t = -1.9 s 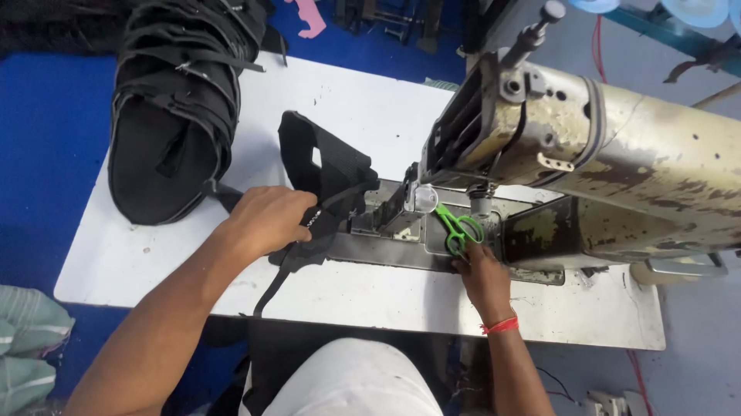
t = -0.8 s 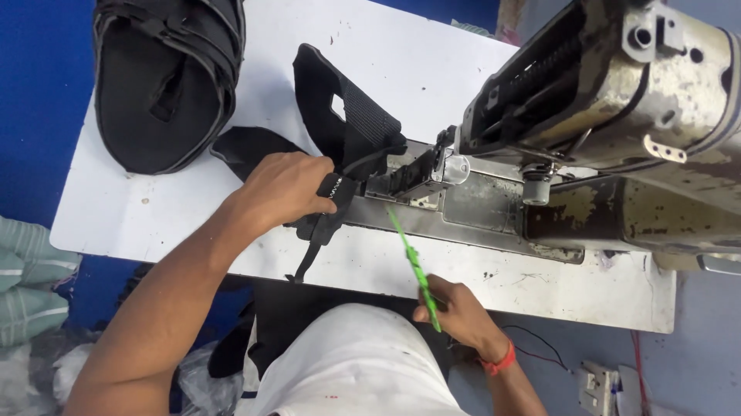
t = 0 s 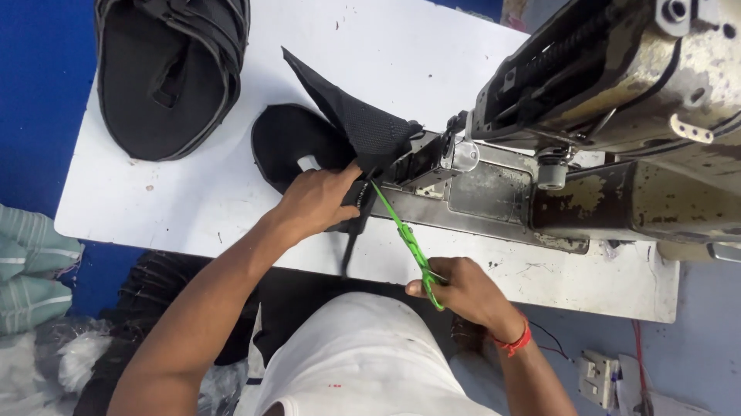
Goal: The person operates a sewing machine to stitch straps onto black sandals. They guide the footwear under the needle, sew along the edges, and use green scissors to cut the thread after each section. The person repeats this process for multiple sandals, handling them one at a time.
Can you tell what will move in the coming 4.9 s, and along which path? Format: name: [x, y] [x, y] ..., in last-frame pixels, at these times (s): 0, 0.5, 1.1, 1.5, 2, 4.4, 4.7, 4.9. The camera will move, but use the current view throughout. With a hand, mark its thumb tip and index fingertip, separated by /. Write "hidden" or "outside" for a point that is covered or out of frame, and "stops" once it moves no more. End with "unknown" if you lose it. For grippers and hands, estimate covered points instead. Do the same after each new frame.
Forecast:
green scissors: [410, 239] [406, 230] [403, 220] [405, 217] [403, 214] [499, 198] stops
black shoe upper: [336, 139] [324, 138] [329, 132] [335, 138] [335, 144] [401, 82] stops
black shoe upper: [162, 87] [162, 87] [162, 87] [162, 87] [162, 87] [85, 190] [113, 192] [111, 173]
stack of black shoe uppers: [179, 25] [179, 25] [179, 25] [179, 25] [179, 25] [149, 77] [146, 54] [150, 43]
left hand: [355, 214]/[359, 167] [367, 169]/[362, 167] [368, 165]/[364, 165] [363, 176]/[362, 177] [361, 199]/[364, 198] outside [147, 146]/[131, 143] [137, 129]/[137, 120]
right hand: [409, 284]/[430, 294] [400, 284]/[443, 279] [385, 271]/[428, 267] [397, 253]/[424, 260] [391, 245]/[421, 244] [480, 234]/[491, 235] stops

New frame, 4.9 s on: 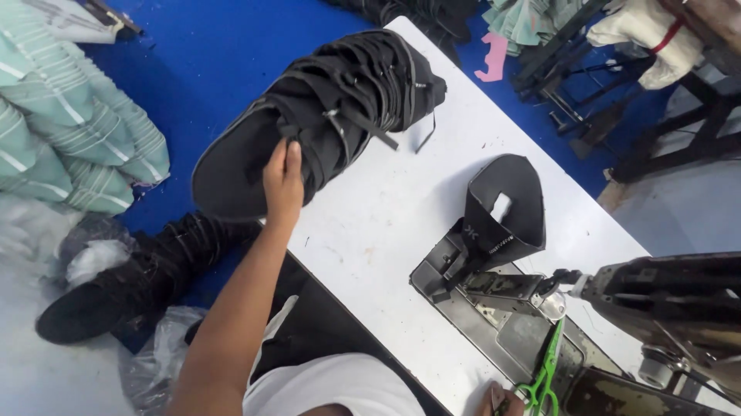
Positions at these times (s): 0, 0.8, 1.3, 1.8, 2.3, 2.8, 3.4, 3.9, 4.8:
black shoe upper: [249, 162] [244, 154] [504, 371] [507, 340] [510, 311] [516, 308] [522, 301] [516, 296] [521, 298]
stack of black shoe uppers: [342, 98] [427, 170] stops
small thread snips: hidden hidden [562, 396] [563, 353] hidden hidden [600, 396] [508, 414] outside
black webbing strip: hidden hidden hidden hidden hidden hidden [597, 407] [494, 352] [472, 357]
left hand: [297, 146]/[296, 139] [302, 156]/[271, 165] [519, 358]/[507, 342] [508, 348]/[486, 320] [513, 319]/[493, 293] [520, 316]/[499, 288] [503, 314]/[509, 273] [498, 329]/[519, 290] [507, 326]/[515, 291]
right hand: [495, 381]/[504, 393] [511, 388]/[512, 392] [514, 407]/[543, 363] [522, 348]/[548, 339] [543, 313]/[549, 303] [572, 341]/[587, 352] [564, 354]/[573, 355] [508, 365]/[519, 361] [498, 370]/[514, 356]

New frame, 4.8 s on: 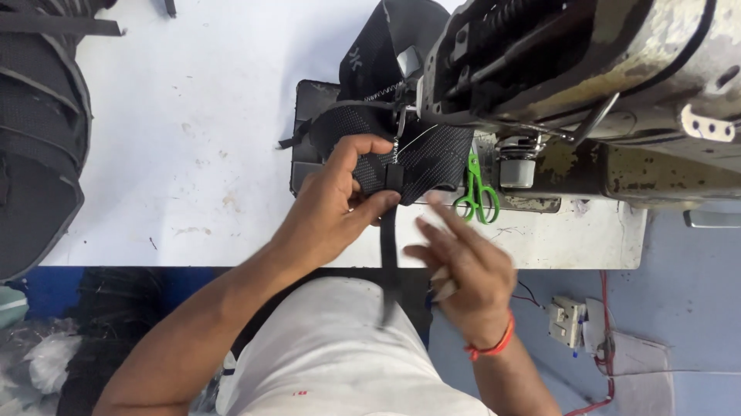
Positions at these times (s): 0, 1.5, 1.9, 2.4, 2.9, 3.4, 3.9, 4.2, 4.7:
black shoe upper: [388, 55] [388, 55] [388, 55] [397, 44] [300, 68] [277, 79] [277, 79] [277, 79] [294, 115]
black shoe upper: [394, 150] [382, 159] [377, 165] [375, 166] [369, 145] [380, 149] [377, 138] [383, 146] [388, 154]
small thread snips: [442, 285] [471, 139] [466, 143] [445, 156] [423, 188] [443, 190] [437, 181] [441, 191] [377, 248]
black webbing strip: [389, 237] [386, 194] [386, 194] [385, 163] [373, 191] [360, 224] [352, 215] [356, 214] hidden
left hand: [395, 194]/[385, 145] [401, 141]/[380, 94] [400, 140]/[379, 93] [399, 89]/[371, 102] [384, 148]/[381, 124] [390, 138]/[389, 121] [378, 134]/[378, 121] [309, 142]/[298, 114] [312, 172]/[298, 160]
right hand: [410, 245]/[415, 222] [443, 123]/[445, 107] [442, 127]/[442, 115] [443, 150]/[432, 149] [434, 177]/[419, 138] [426, 179]/[425, 136] [423, 179]/[423, 132] [425, 185]/[432, 136] [365, 259]/[377, 231]

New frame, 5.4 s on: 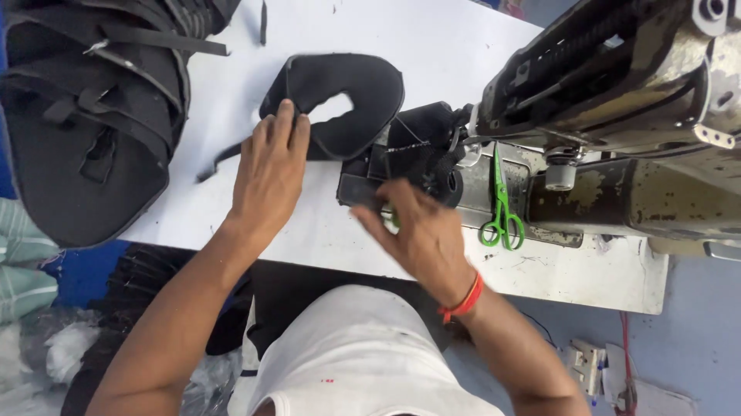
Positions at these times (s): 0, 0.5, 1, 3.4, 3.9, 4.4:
black shoe upper: [332, 106] [358, 89] stops
black shoe upper: [423, 153] [423, 153] [434, 163] [439, 118] [412, 150] [432, 215]
small thread snips: [393, 220] [418, 238] [447, 242] hidden hidden hidden
left hand: [297, 156]/[307, 124] [357, 178]/[362, 176] [409, 159]/[415, 148] [457, 89]/[418, 107] [450, 138]/[484, 121] [453, 208]/[431, 193]
right hand: [355, 211]/[384, 195] [388, 248]/[415, 225] [416, 236]/[446, 205] unknown

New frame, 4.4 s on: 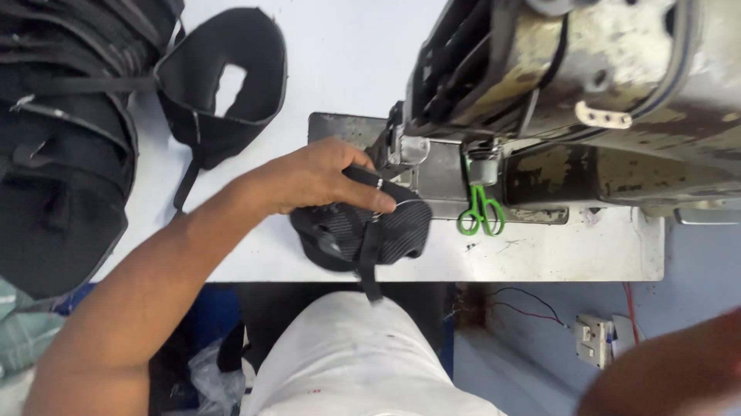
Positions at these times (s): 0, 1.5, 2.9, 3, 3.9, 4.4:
black shoe upper: [365, 222] [365, 213] [363, 238] [362, 248] [363, 175] [370, 170]
small thread snips: hidden [418, 251] [442, 253] [425, 220] hidden hidden
left hand: [386, 212]/[370, 199] [366, 194]/[354, 196] [368, 215]/[361, 209] [372, 223]/[367, 214] [362, 153]/[359, 157] [368, 160]/[365, 152]

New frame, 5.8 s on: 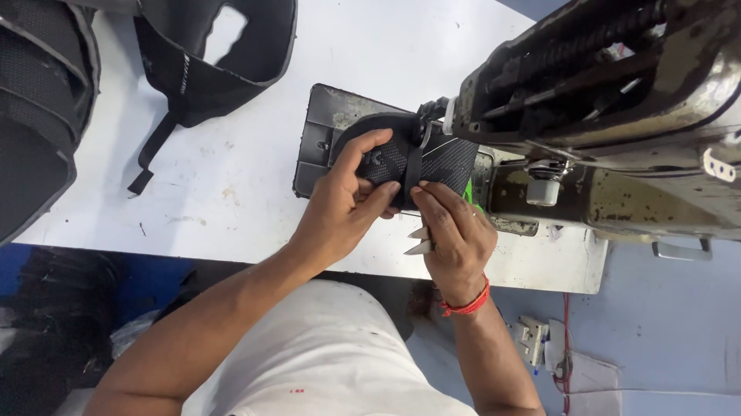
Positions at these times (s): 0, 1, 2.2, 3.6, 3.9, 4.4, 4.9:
black shoe upper: [411, 159] [428, 167] [405, 168] [419, 152] [416, 153] [421, 156] [425, 157]
small thread snips: [421, 240] [481, 231] hidden [456, 190] [458, 179] [491, 228] [457, 228]
left hand: [394, 187]/[388, 134] [417, 195]/[405, 135] [429, 112]/[423, 84] [433, 144]/[432, 116] [438, 145]/[432, 119] [410, 136]/[410, 121] [404, 184]/[399, 174]
right hand: [423, 206]/[418, 187] [443, 201]/[456, 177] [483, 171]/[468, 164] [451, 195]/[472, 146] [449, 187]/[469, 155] [464, 209]/[485, 188] [454, 204]/[458, 173]

